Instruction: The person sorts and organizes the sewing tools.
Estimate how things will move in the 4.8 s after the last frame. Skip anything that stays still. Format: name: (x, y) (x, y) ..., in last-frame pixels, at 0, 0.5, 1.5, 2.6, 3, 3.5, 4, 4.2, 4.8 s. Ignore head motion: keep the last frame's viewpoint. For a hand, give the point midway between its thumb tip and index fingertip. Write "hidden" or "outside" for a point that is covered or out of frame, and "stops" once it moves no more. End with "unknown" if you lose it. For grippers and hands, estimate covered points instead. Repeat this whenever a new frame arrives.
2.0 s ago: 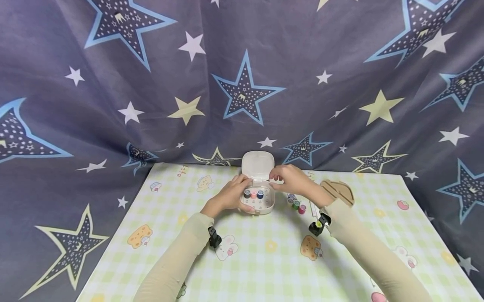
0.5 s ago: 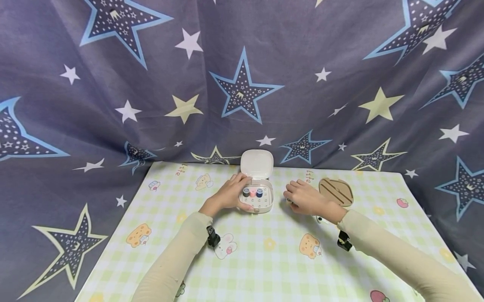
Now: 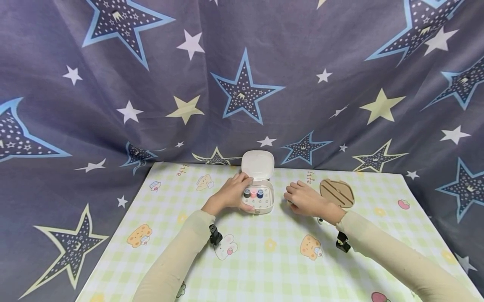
beige thread spool: hidden hidden hidden (281, 196) (273, 191) (267, 191) stops
right hand: (283, 201) (284, 201) (282, 203) (278, 192) (268, 188) (263, 189) (264, 190) (264, 190) (261, 193)

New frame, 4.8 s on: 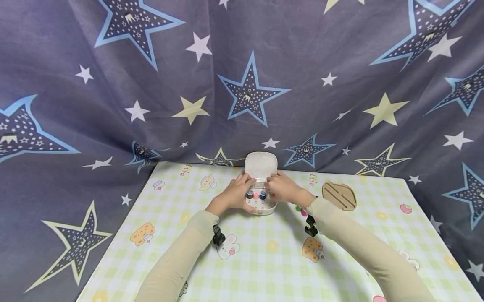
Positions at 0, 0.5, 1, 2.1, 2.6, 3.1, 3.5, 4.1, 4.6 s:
right hand: (264, 194) (263, 193) (262, 193) (270, 183) (291, 192) (297, 205) (299, 208) stops

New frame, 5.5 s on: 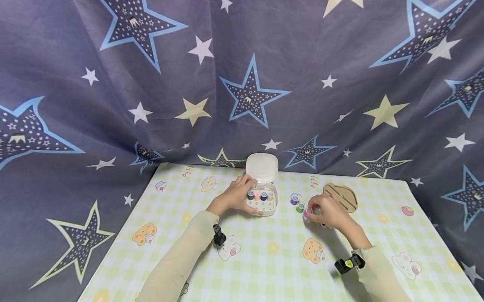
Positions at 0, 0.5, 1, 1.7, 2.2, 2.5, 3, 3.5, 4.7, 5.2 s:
magenta thread spool: (307, 214) (302, 201) (292, 188) (270, 185) (259, 193) (254, 196) (251, 198) stops
right hand: (301, 211) (296, 198) (286, 187) (265, 185) (252, 192) (246, 197) (245, 200) (243, 201) (243, 200) (253, 189)

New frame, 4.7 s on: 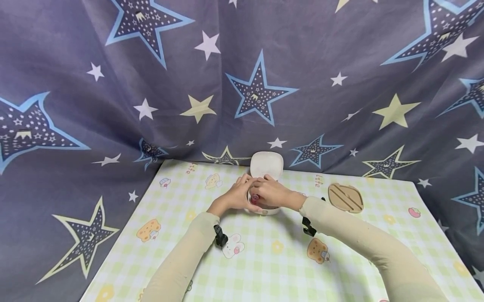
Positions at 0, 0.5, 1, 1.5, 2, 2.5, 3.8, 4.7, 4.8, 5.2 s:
yellow thread spool: hidden hidden hidden hidden (308, 198) (307, 198) (308, 195) (287, 183) (284, 184) (278, 185)
right hand: (248, 199) (258, 188) (286, 175) (301, 188) (301, 198) (301, 199) (304, 193) (283, 181) (282, 182) (275, 183)

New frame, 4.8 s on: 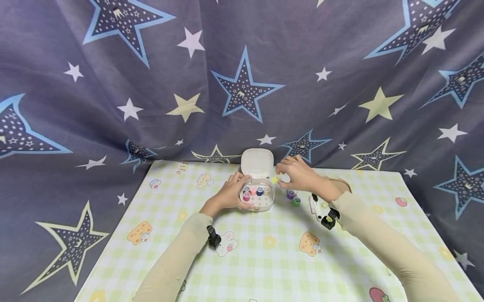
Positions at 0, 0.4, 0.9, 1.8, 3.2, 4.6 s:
yellow thread spool: (275, 180) (268, 181) (262, 185) (257, 192) (254, 197) (253, 198)
right hand: (272, 178) (265, 180) (260, 182) (254, 190) (249, 195) (246, 196)

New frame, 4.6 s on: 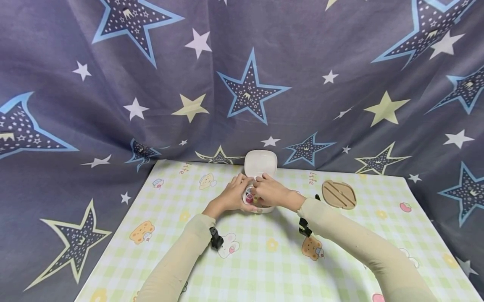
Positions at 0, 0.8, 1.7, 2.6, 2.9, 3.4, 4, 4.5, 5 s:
green thread spool: (300, 205) (300, 205) (300, 205) (300, 204) (300, 204) (299, 203) (299, 203) (297, 202) (292, 195)
right hand: (249, 198) (250, 197) (284, 185) (292, 202) (293, 202) (292, 202) (291, 202) (290, 199) (284, 192)

